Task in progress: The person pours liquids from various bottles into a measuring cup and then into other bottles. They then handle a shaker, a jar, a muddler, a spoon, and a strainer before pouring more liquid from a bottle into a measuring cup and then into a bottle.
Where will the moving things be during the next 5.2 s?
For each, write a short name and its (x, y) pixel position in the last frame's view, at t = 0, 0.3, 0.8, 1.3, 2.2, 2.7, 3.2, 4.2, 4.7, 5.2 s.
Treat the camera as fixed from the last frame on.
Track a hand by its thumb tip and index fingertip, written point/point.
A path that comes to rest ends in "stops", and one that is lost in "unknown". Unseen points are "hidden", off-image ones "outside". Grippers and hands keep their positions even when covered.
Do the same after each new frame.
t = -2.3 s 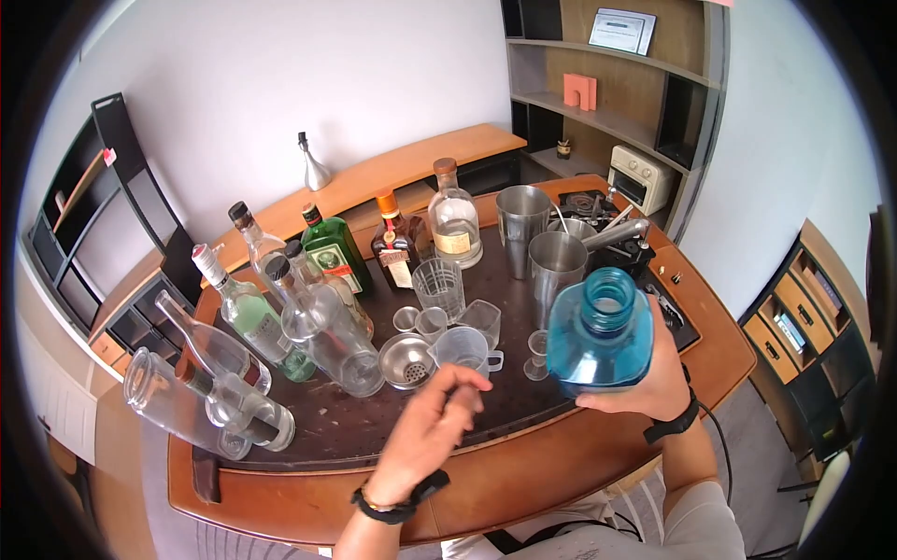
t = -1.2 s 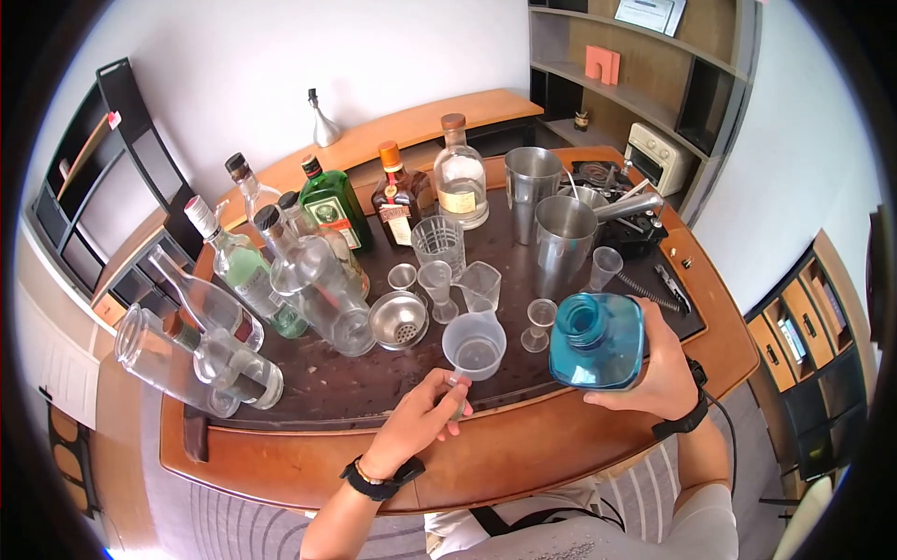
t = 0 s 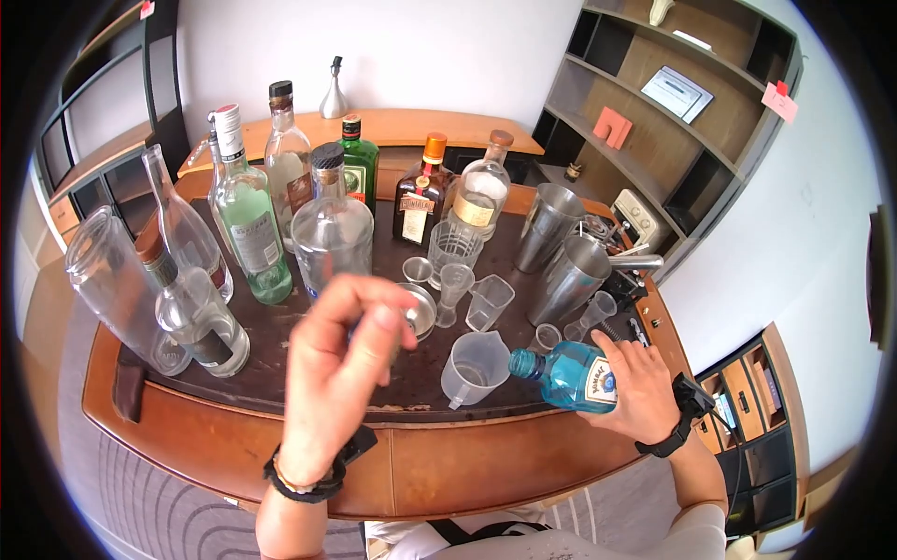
blue gin bottle: (575, 375) (570, 370) (570, 367) (572, 366) (568, 363) (566, 364) (565, 368) (562, 416) (368, 369) (347, 348)
dark blue bottle cap: (299, 316) (217, 246) (232, 253) (210, 257) (221, 264) (211, 269) (201, 275) (164, 285) (127, 302) (127, 292)
left hand: (394, 309)/(409, 309) (163, 201)/(227, 180) (183, 201)/(233, 186) (217, 192)/(263, 189) (224, 191)/(267, 192) (213, 194)/(254, 194) (200, 200)/(242, 193) (150, 214)/(200, 203) (111, 235)/(161, 218) (121, 232)/(165, 214)
right hand: (589, 409)/(599, 332) (591, 400)/(595, 324) (597, 395)/(594, 323) (603, 394)/(593, 322) (605, 392)/(587, 319) (606, 394)/(586, 319) (604, 395)/(586, 323) (544, 481)/(576, 370) (352, 436)/(385, 325) (331, 397)/(370, 312)

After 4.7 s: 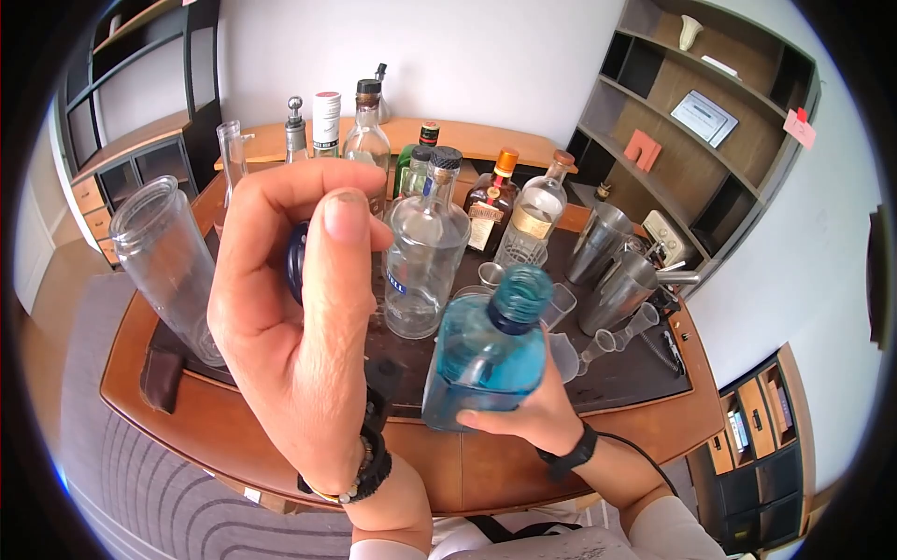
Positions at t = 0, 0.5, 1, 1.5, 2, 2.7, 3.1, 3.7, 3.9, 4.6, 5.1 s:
blue gin bottle: (486, 357) (446, 342) (457, 337) stops
translucent measuring cup with handle: (563, 358) (563, 358) (563, 358) (563, 358) (563, 358) (559, 375) (583, 327) (557, 250) (552, 238) stops
dark blue bottle cap: (300, 263) (296, 252) (371, 252) (364, 244) (379, 242) (391, 253) (395, 251) (396, 237) (392, 238) stops
left hand: (317, 174)/(354, 177) (315, 177)/(351, 175) (334, 178)/(372, 179) (333, 179)/(367, 183) (416, 216)/(410, 200) (430, 230)/(416, 213) (430, 231)/(412, 223) (435, 233)/(407, 218) (435, 234)/(405, 217) (423, 239)/(400, 219) (423, 238)/(400, 218)
right hand: (462, 423)/(492, 319) (426, 389)/(461, 309) (444, 388)/(494, 296) (556, 434)/(550, 400) (548, 421)/(531, 379) (587, 405)/(577, 404) (636, 341)/(627, 346) (620, 228)/(613, 233) (614, 207)/(607, 219) (600, 199)/(598, 210) (593, 199)/(592, 206)

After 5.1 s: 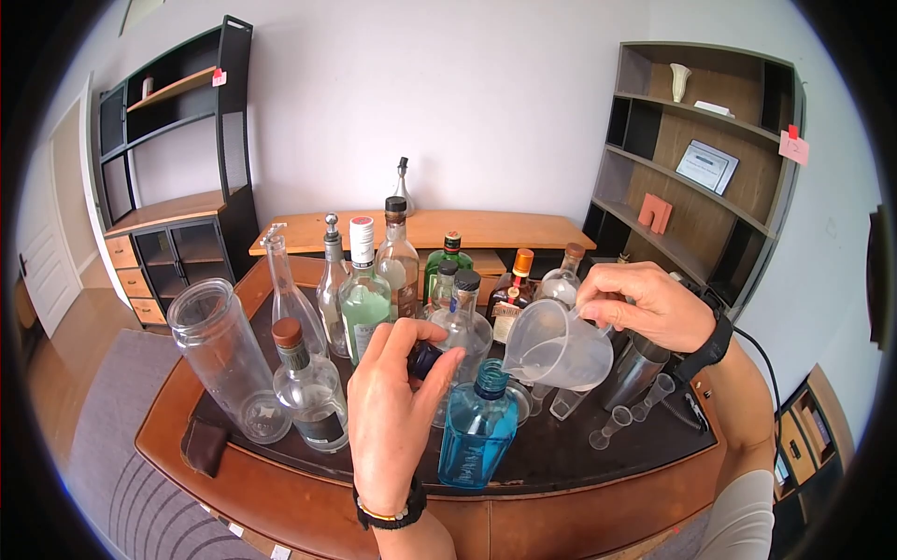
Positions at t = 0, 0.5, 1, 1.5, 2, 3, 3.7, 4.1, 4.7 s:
right hand: (585, 312)/(587, 315) (580, 309)/(586, 310) (579, 308)/(584, 306) (580, 307)/(582, 305) (580, 305)/(582, 302) (573, 303)/(574, 297) (572, 304)/(574, 297) (569, 305)/(570, 299) (562, 306)/(563, 296)

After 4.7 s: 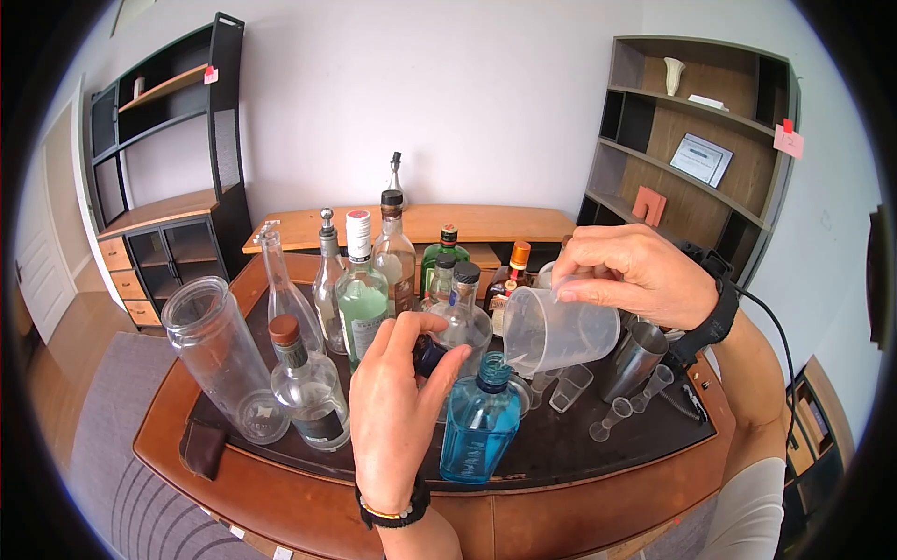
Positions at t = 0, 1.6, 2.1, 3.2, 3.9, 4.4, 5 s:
translucent measuring cup with handle: (559, 329) (545, 324) (574, 315) (560, 415) (558, 428) stops
dark blue bottle cap: (430, 356) hidden (440, 352) (485, 336) (473, 337) (464, 348) (441, 362)
right hand: (565, 297)/(565, 287) (544, 297)/(540, 283) (615, 289)/(613, 293) (586, 443)/(582, 437) (586, 454)/(586, 441) (542, 487)/(567, 388) (473, 453)/(513, 378)

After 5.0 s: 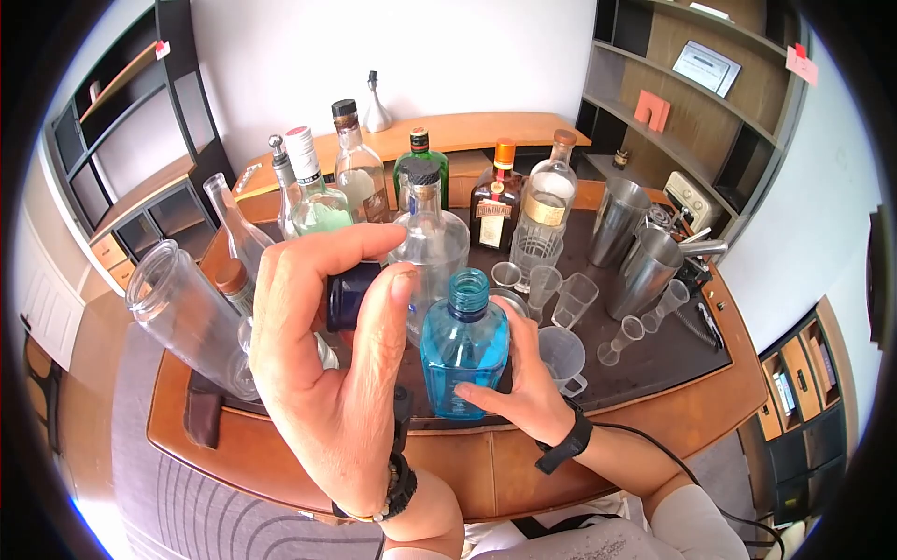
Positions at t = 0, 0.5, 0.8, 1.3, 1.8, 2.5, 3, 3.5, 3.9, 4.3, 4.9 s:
blue gin bottle: (464, 350) (466, 352) (468, 356) (564, 404) (659, 389) (669, 363) (648, 367) (634, 365) stops
dark blue bottle cap: (355, 295) (368, 290) (368, 283) (347, 288) (507, 269) hidden hidden hidden hidden hidden hidden
left hand: (393, 271)/(376, 243) (402, 257)/(384, 237) (393, 264)/(382, 243) (383, 262)/(364, 236) (542, 250)/(534, 251) (529, 229)/(524, 278) (506, 221)/(506, 277) (462, 220)/(481, 275) stops
right hand: (457, 392)/(500, 297) (451, 400)/(485, 312) (455, 419)/(485, 327) (557, 478)/(561, 358) (642, 454)/(662, 340) (658, 410)/(682, 328) (649, 402)/(668, 326) (644, 396)/(654, 320) stops

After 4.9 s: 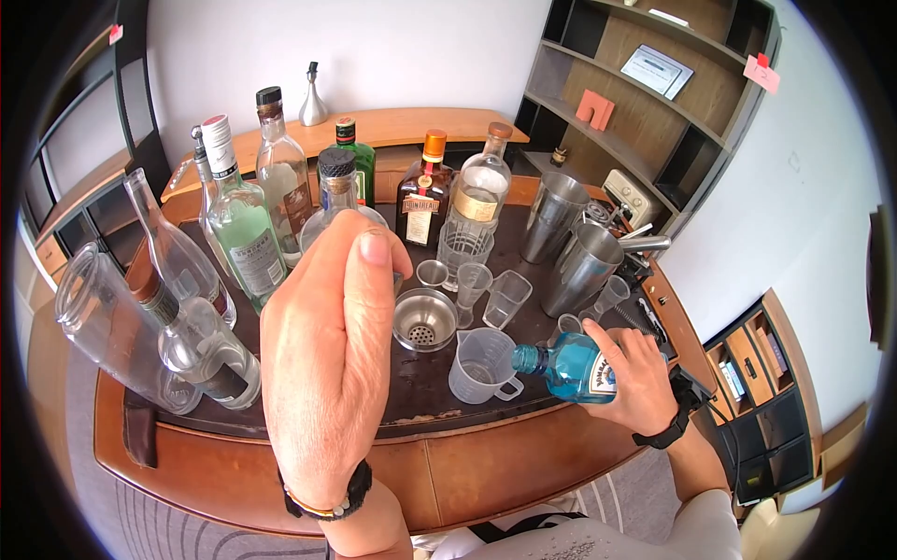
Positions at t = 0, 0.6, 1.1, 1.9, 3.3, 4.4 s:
blue gin bottle: (573, 367) (575, 367) (591, 387) (563, 421) (379, 379) (367, 372)
dark blue bottle cap: hidden hidden hidden (612, 385) (358, 314) (358, 314)
left hand: (363, 215)/(388, 280) (367, 216)/(389, 280) (386, 229)/(403, 278) (623, 412)/(637, 345) (363, 340)/(354, 286) (376, 327)/(360, 289)
right hand: (591, 397)/(590, 323) (591, 398)/(590, 322) (586, 435)/(603, 338) (553, 479)/(568, 347) (372, 432)/(379, 310) (372, 428)/(372, 315)

